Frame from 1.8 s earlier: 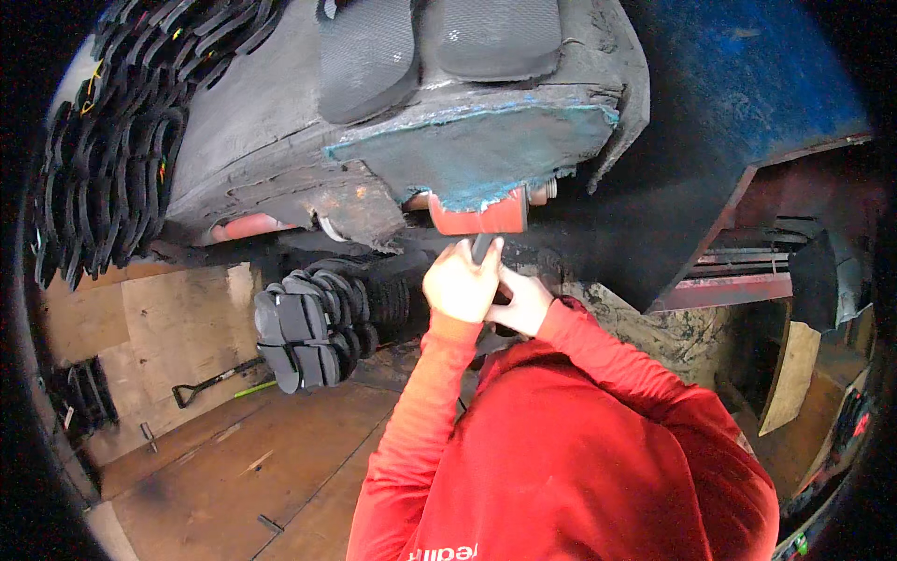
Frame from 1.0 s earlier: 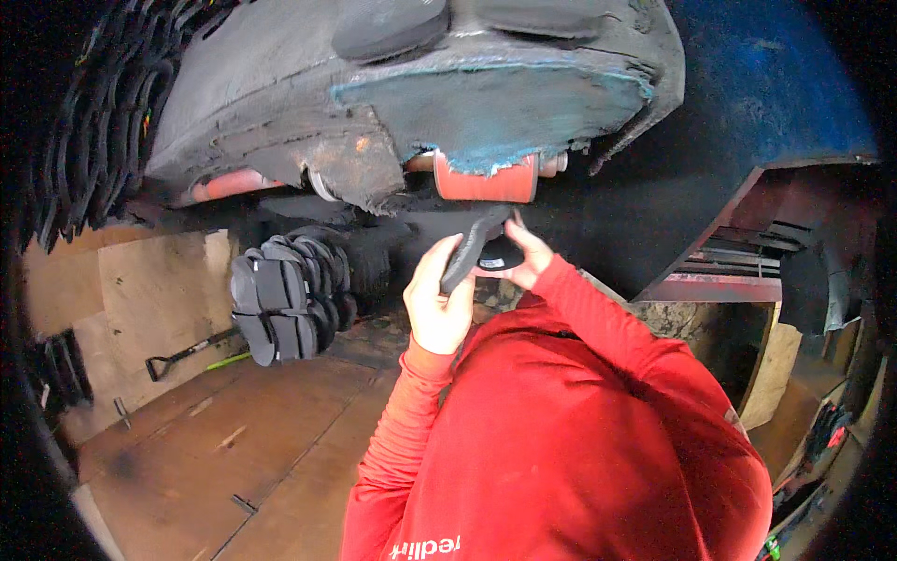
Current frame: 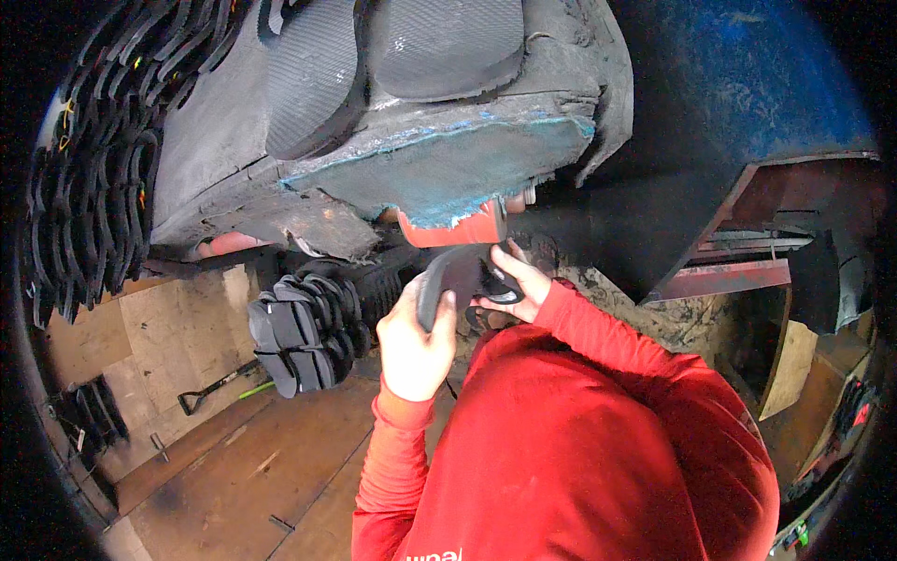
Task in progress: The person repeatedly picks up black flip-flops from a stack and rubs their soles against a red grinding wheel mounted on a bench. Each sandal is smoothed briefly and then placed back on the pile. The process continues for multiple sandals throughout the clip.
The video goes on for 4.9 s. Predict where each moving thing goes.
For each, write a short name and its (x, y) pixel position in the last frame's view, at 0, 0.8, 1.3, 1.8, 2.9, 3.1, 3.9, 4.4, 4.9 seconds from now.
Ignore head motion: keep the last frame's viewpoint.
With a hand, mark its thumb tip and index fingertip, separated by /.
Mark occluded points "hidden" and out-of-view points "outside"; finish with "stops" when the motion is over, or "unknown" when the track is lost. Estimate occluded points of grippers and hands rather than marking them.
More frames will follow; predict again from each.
black slide sandal: (457, 275) (453, 287) (451, 319) (455, 315) (472, 300) (467, 310) (463, 277) (472, 274) (471, 275)
left hand: (448, 291)/(438, 268) (446, 310)/(433, 282) (438, 381)/(418, 347) (445, 375)/(425, 344) (496, 288)/(475, 234) (496, 313)/(460, 254) (470, 274)/(448, 258) (486, 267)/(461, 253) (484, 256)/(470, 252)
right hand: (496, 247)/(485, 246) (486, 245)/(470, 244) (479, 271)/(477, 241) (481, 266)/(480, 235) (487, 262)/(478, 241) (482, 292)/(481, 232) (464, 333)/(461, 279) (481, 327)/(474, 271) (471, 338)/(470, 264)

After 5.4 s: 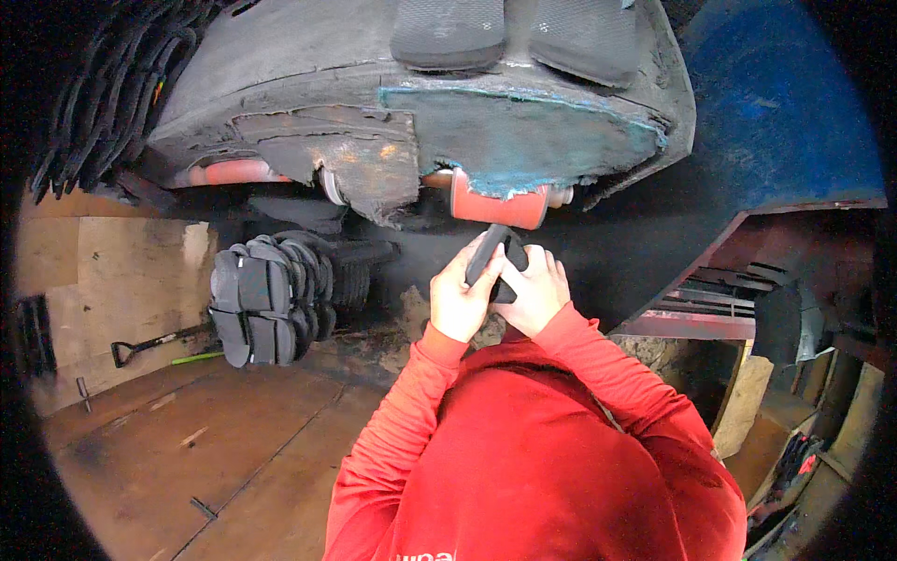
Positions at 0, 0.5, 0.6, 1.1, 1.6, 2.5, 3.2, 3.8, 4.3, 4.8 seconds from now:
black slide sandal: (498, 261) (415, 393) (401, 420) outside outside outside outside hidden hidden hidden
black slide sandal: (226, 309) (226, 309) (226, 309) (226, 309) (226, 309) (226, 309) (199, 331) (473, 248) (466, 261) (470, 248)
left hand: (496, 263)/(485, 238) (394, 326)/(399, 286) (243, 313)/(329, 253) (216, 362)/(233, 352) (220, 337)/(232, 328) (278, 330)/(281, 324) (170, 360)/(169, 346) (485, 251)/(472, 229) (482, 268)/(465, 242) (485, 247)/(468, 231)
right hand: (497, 297)/(495, 256) (426, 363)/(407, 244) (450, 307)/(415, 191) outside outside (481, 65)/outside (437, 286)/(415, 230) (463, 295)/(478, 239) (473, 307)/(470, 255) (471, 301)/(470, 247)

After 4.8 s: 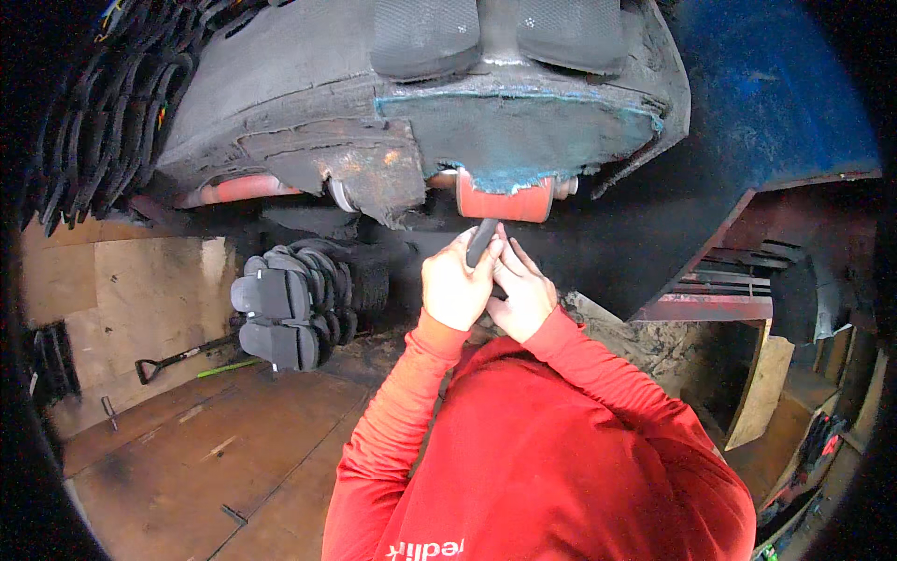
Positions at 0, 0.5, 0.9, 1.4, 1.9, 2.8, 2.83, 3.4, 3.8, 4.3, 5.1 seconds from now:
black slide sandal: (482, 244) (486, 241) (487, 257) (457, 274) (477, 265) (500, 269) (496, 274) (485, 275) (488, 275) (482, 272) (484, 292)
left hand: (496, 243)/(479, 228) (501, 236)/(483, 229) (496, 264)/(478, 241) (455, 311)/(434, 274) (490, 273)/(466, 235) (500, 295)/(472, 254) (498, 301)/(468, 258) (478, 318)/(463, 258) (472, 319)/(461, 262) (478, 326)/(468, 264) (470, 376)/(452, 313)
right hand: (488, 296)/(482, 243) (481, 291)/(480, 243) (494, 290)/(482, 254) (488, 242)/(463, 223) (489, 235)/(480, 227) (508, 239)/(505, 219) (505, 243)/(503, 219) (506, 243)/(502, 215) (506, 234)/(504, 211) (496, 240)/(490, 215) (490, 274)/(493, 224)

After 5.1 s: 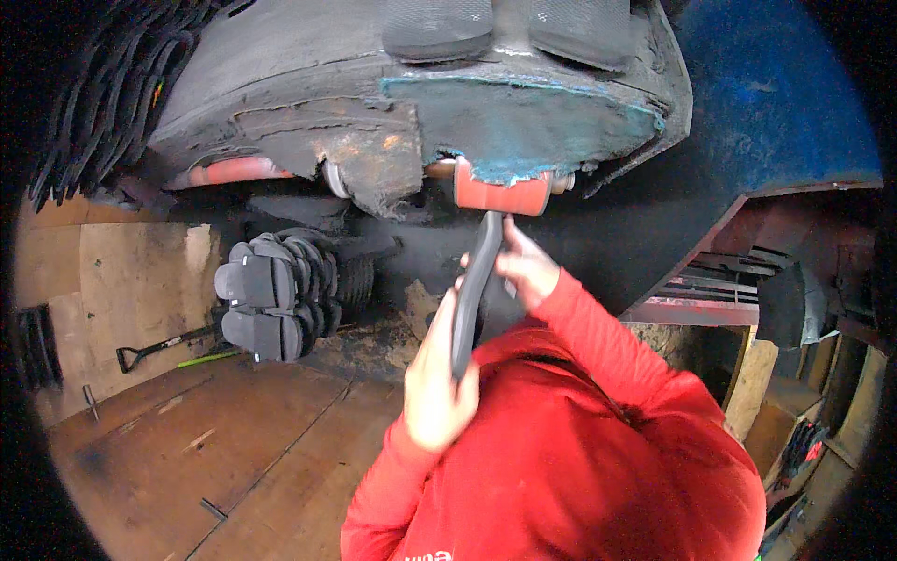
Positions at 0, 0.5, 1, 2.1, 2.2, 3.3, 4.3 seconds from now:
black slide sandal: (475, 285) (460, 280) (474, 259) (476, 240) (475, 240) (478, 243) (457, 298)
left hand: (459, 369)/(444, 304) (467, 299)/(447, 250) (490, 265)/(471, 214) (496, 239)/(477, 231) (497, 239)/(477, 233) (485, 244)/(469, 230) (449, 391)/(427, 351)
right hand: (481, 267)/(485, 219) (452, 327)/(479, 230) (474, 305)/(475, 230) (478, 283)/(475, 245) (479, 286)/(475, 246) (508, 218)/(505, 206) (467, 292)/(497, 220)

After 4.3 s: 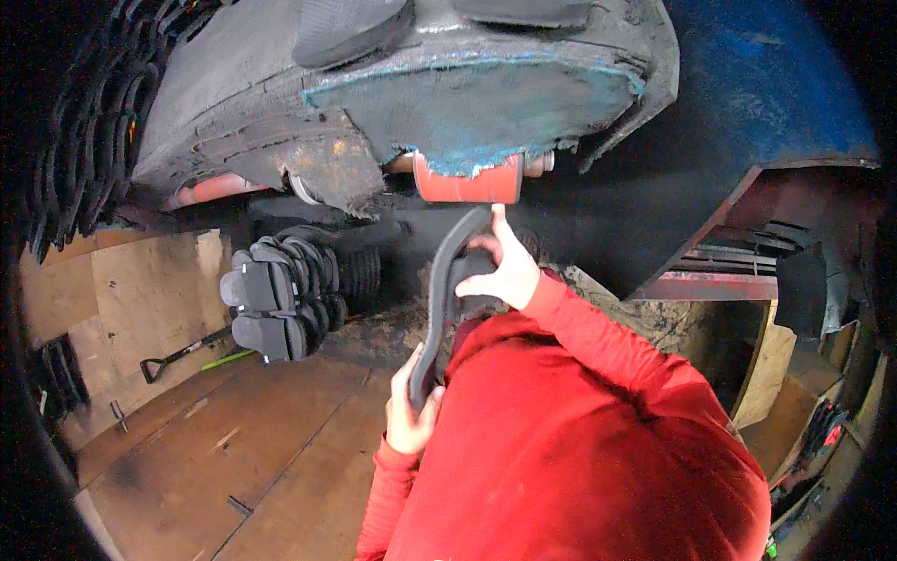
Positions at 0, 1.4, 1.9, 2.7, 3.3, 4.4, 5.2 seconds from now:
black slide sandal: (446, 292) (468, 239) (478, 235) (372, 351) outside outside outside
black slide sandal: (259, 286) (259, 286) (259, 286) (259, 286) (259, 286) (253, 275) (490, 233)
left hand: (442, 387)/(415, 349) (477, 237)/(450, 221) (481, 220)/(461, 207) (263, 296)/(305, 255) (257, 339)/(275, 327) (297, 277)/(302, 270) (476, 248)/(460, 226)
right hand: (455, 284)/(487, 204) (461, 296)/(461, 238) (477, 281)/(472, 219) (412, 282)/(392, 229) outside unknown

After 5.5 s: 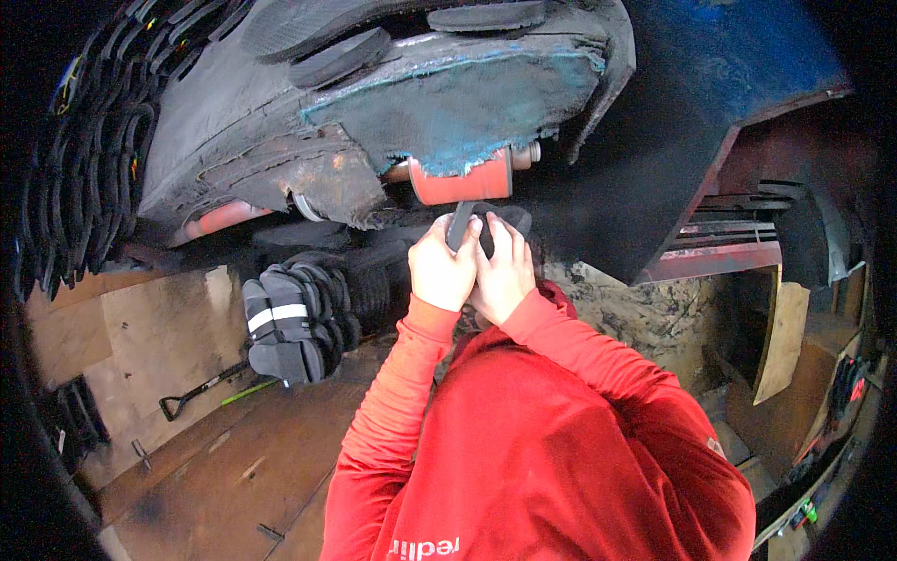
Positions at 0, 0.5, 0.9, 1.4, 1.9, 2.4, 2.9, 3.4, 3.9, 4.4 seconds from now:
black slide sandal: (484, 224) (476, 226) (477, 222) (453, 258) (471, 246) (457, 257) (461, 257) (459, 263) (461, 279) (457, 294)
left hand: (478, 220)/(464, 218) (470, 230)/(456, 220) (474, 225)/(458, 214) (448, 286)/(425, 252) (471, 237)/(449, 212) (452, 270)/(427, 236) (454, 286)/(426, 249) (454, 289)/(424, 245) (456, 317)/(430, 266) (467, 378)/(442, 347)
right hand: (472, 272)/(469, 224) (480, 276)/(463, 231) (481, 270)/(466, 222) (499, 224)/(477, 217) (484, 220)/(480, 214) (472, 230)/(486, 204) (466, 224)/(473, 194) (466, 222)/(464, 202) (461, 239)/(465, 201) (454, 308)/(480, 211)

